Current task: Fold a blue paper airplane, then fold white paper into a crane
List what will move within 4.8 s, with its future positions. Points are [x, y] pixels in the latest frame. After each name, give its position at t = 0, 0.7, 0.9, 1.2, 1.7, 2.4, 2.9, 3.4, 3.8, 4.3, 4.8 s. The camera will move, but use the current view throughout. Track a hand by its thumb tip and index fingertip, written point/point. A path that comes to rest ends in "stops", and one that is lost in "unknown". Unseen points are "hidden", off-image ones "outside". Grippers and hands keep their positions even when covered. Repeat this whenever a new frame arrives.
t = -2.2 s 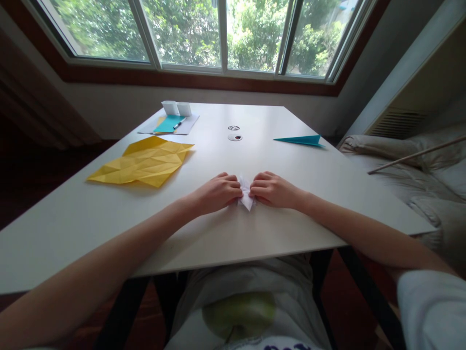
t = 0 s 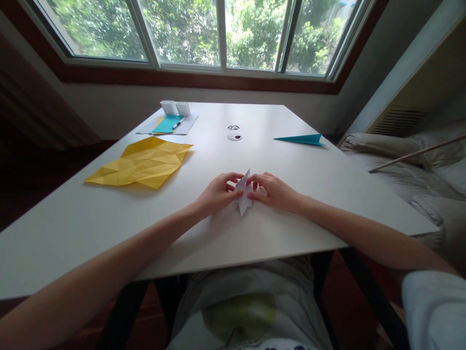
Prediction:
white paper crane: [244, 194] [245, 177] [248, 176] [251, 174] [245, 173] [248, 180] [248, 184] [247, 187] [248, 187] [248, 192] [249, 196]
left hand: [246, 192]/[247, 179] [245, 182]/[242, 179] [243, 181]/[243, 178] [247, 182]/[250, 176] [251, 185]/[246, 179] [248, 183]/[244, 181] [245, 190]/[243, 183] [242, 192]/[237, 184] [242, 191]/[239, 191] [240, 188]/[239, 192] [243, 191]/[245, 193]
right hand: [250, 196]/[247, 185] [252, 181]/[251, 179] [253, 179]/[258, 179] [254, 177]/[258, 176] [251, 182]/[251, 176] [251, 185]/[250, 183] [252, 189]/[250, 184] [252, 192]/[253, 185] [254, 189]/[255, 188] [254, 188]/[257, 190] [255, 190]/[252, 193]

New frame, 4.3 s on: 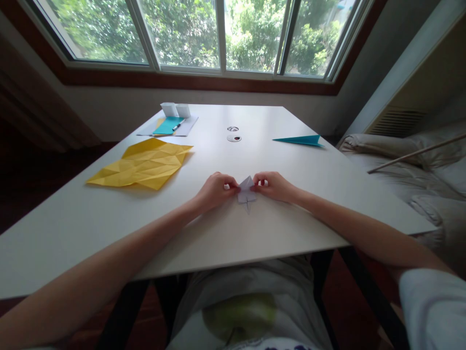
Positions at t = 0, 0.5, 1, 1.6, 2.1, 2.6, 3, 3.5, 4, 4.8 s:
left hand: [239, 188]/[238, 192] [242, 191]/[244, 193] [241, 198]/[242, 199] [238, 203]/[243, 201] [240, 200]/[246, 195] [234, 196]/[231, 199] [240, 191]/[241, 192] [242, 185]/[240, 185] [242, 181]/[243, 181] [244, 186]/[239, 189]
right hand: [253, 188]/[255, 190] [253, 190]/[251, 193] [255, 194]/[250, 195] [255, 194]/[252, 197] [250, 196]/[252, 194] [252, 191]/[253, 193] [251, 196]/[253, 195] [248, 202]/[249, 191] [249, 187]/[249, 167] [253, 183]/[255, 183]

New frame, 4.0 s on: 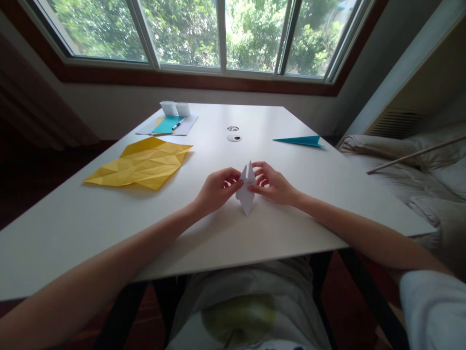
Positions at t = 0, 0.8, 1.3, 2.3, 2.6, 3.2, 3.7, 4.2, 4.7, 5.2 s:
left hand: [243, 182]/[244, 181] [245, 187]/[240, 190] [233, 183]/[229, 184] [240, 185]/[237, 186] [241, 181]/[238, 182] [251, 186]/[245, 178] [242, 190]/[247, 184] [245, 192]/[249, 181] [239, 190]/[243, 176] [236, 188]/[241, 175]
right hand: [250, 188]/[250, 168] [255, 184]/[256, 185] [264, 172]/[263, 171] [255, 186]/[256, 186] [255, 182]/[257, 182] [253, 184]/[255, 182] [254, 178]/[252, 181] [252, 189]/[255, 194] [257, 186]/[260, 190] [259, 185]/[262, 189]

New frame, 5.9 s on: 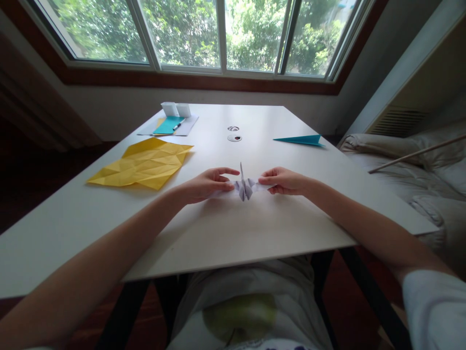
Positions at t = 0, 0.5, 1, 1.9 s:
white paper crane: [245, 188] [253, 196] [248, 191] [241, 198]
left hand: [236, 187]/[240, 175] [246, 194]/[248, 192] [240, 186]/[236, 188] [252, 193]/[248, 190]
right hand: [259, 181]/[260, 185] [257, 174]/[255, 170] [265, 174]/[255, 163] [260, 182]/[253, 184]

